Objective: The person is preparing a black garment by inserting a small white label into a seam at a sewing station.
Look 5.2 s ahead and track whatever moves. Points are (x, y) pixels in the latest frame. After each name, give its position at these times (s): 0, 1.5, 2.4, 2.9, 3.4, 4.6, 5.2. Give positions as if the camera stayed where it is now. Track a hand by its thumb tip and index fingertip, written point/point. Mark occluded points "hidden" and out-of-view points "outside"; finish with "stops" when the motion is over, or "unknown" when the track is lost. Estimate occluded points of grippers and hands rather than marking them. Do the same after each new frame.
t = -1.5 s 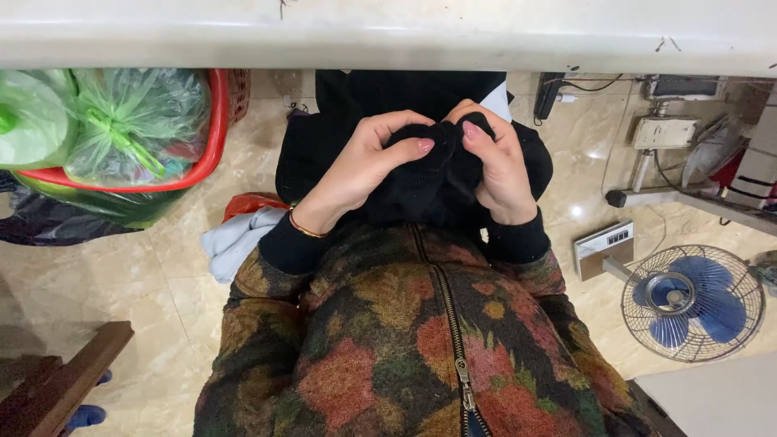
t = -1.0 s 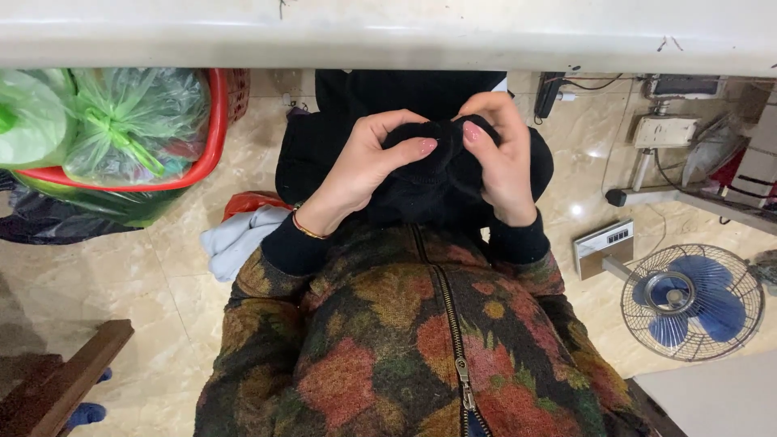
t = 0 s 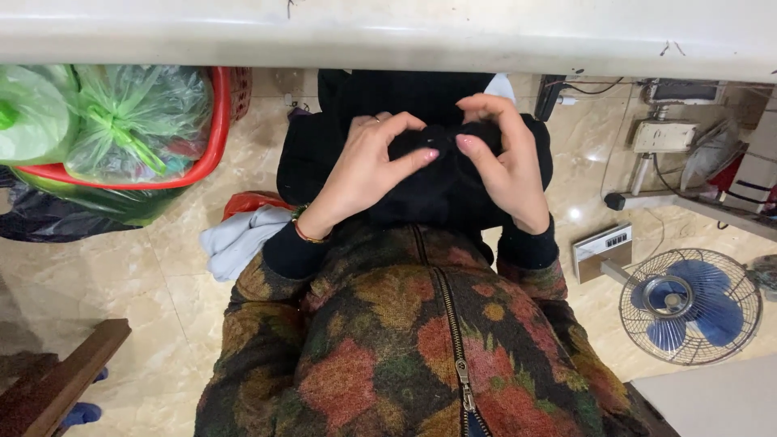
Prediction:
left hand: (430, 156)/(423, 132) (419, 157)/(426, 154) (422, 152)/(431, 153) (429, 156)/(444, 148) (429, 162)/(443, 147) (438, 170)/(453, 162) (441, 173)/(453, 170)
right hand: (461, 132)/(467, 101) (454, 145)/(450, 140) (451, 161)/(448, 153) (472, 158)/(465, 157) (450, 165)/(455, 150) (452, 176)/(452, 163) (451, 185)/(456, 165)

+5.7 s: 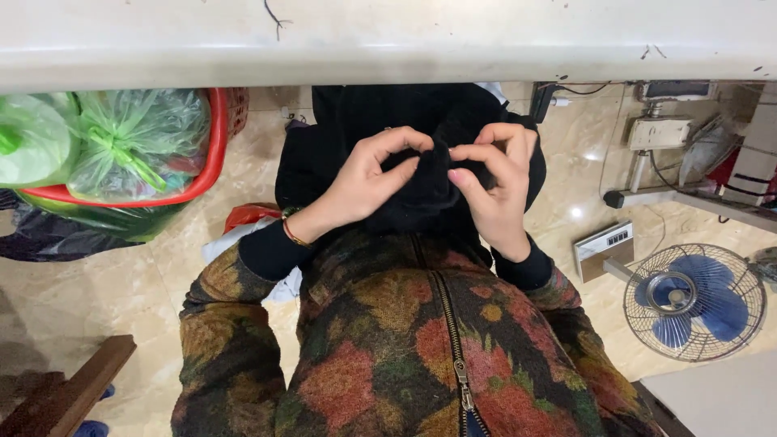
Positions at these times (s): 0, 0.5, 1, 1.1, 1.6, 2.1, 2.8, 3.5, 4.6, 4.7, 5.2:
black garment: (413, 168) (417, 167) (424, 164) (426, 164) (430, 166) (433, 168) (438, 168) (434, 167) (431, 161) stops
left hand: (419, 159)/(436, 151) (430, 165)/(442, 153) (429, 162)/(442, 152) (432, 162)/(443, 153) (428, 162)/(448, 156) (432, 176)/(446, 173) (428, 192)/(441, 194) (443, 191)/(442, 112) (452, 163)/(459, 134) (448, 153)/(452, 141) (434, 121)/(452, 110)
right hand: (449, 162)/(450, 151) (448, 164)/(445, 164) (450, 162)/(452, 160) (453, 160)/(455, 162) (463, 159)/(464, 169) (448, 180)/(454, 179) (452, 195)/(462, 195) (484, 173)/(501, 180) (468, 150)/(463, 146) (464, 151)/(459, 142) (453, 131)/(449, 118)

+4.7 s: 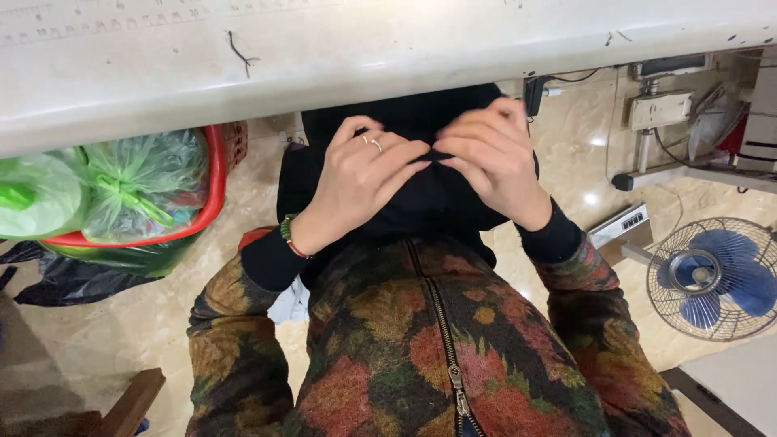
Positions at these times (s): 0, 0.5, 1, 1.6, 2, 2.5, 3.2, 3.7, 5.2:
left hand: (423, 159)/(426, 147) (406, 130)/(422, 116) (409, 134)/(417, 133) (403, 126)/(403, 131) (388, 133)/(393, 134) (391, 112)/(405, 120) (386, 159)/(376, 135) (382, 158)/(391, 153) (366, 157)/(363, 133)
right hand: (439, 155)/(435, 146) (429, 136)/(423, 124) (415, 149)/(423, 118) (407, 156)/(421, 132) (403, 153)/(419, 135) (411, 152)/(423, 121) (404, 145)/(408, 155) (441, 157)/(431, 159) (390, 151)/(389, 131)

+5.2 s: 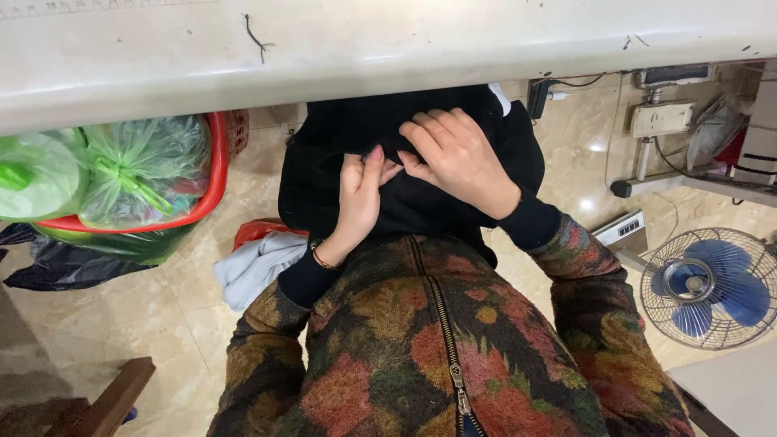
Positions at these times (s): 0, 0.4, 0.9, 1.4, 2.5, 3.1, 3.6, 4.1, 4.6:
left hand: (374, 155)/(371, 131) (379, 155)/(372, 131) (384, 162)/(378, 142) (387, 159)/(377, 136) (385, 159)/(386, 148) (388, 157)/(392, 158) (382, 154)/(380, 144) (391, 142)/(394, 145) (389, 158)/(390, 152)
right hand: (400, 150)/(401, 130) (402, 149)/(404, 130) (400, 152)/(401, 133) (403, 150)/(400, 135) (407, 146)/(406, 144) (405, 152)/(406, 146) (402, 152)/(406, 142) (407, 142)/(409, 139) (409, 148)/(411, 148)

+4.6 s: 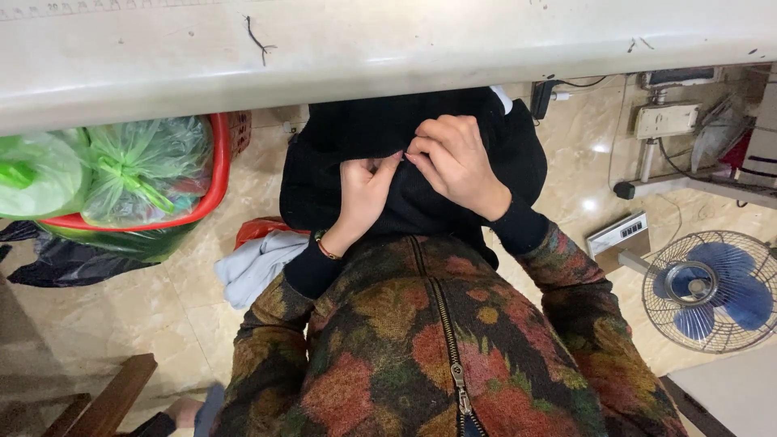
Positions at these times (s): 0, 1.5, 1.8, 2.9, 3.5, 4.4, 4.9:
left hand: (390, 158)/(392, 152) (416, 142)/(424, 137) (417, 163)/(420, 151) (429, 168)/(424, 158) (424, 166)/(423, 157) (423, 145)/(428, 142) (420, 194)/(419, 182)
right hand: (410, 149)/(413, 148) (439, 151)/(434, 131) (435, 151)/(430, 134) (443, 152)/(437, 144) (444, 155)/(440, 147) (440, 161)/(438, 152) (442, 141)/(440, 124)

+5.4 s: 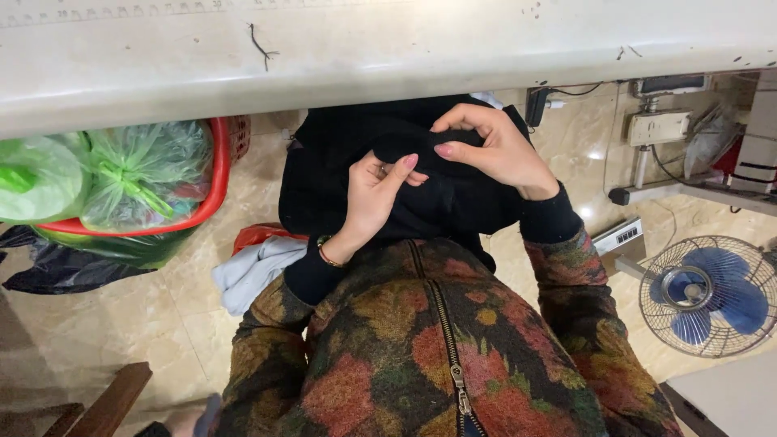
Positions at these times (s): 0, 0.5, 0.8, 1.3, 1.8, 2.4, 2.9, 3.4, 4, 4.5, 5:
left hand: (415, 158)/(415, 160) (407, 156)/(414, 167) (412, 158)/(418, 163) (410, 151)/(414, 142) (407, 149)/(414, 141) (403, 140)/(402, 137) (406, 136)/(405, 136) (402, 135)/(402, 138) (413, 139)/(410, 137) stops

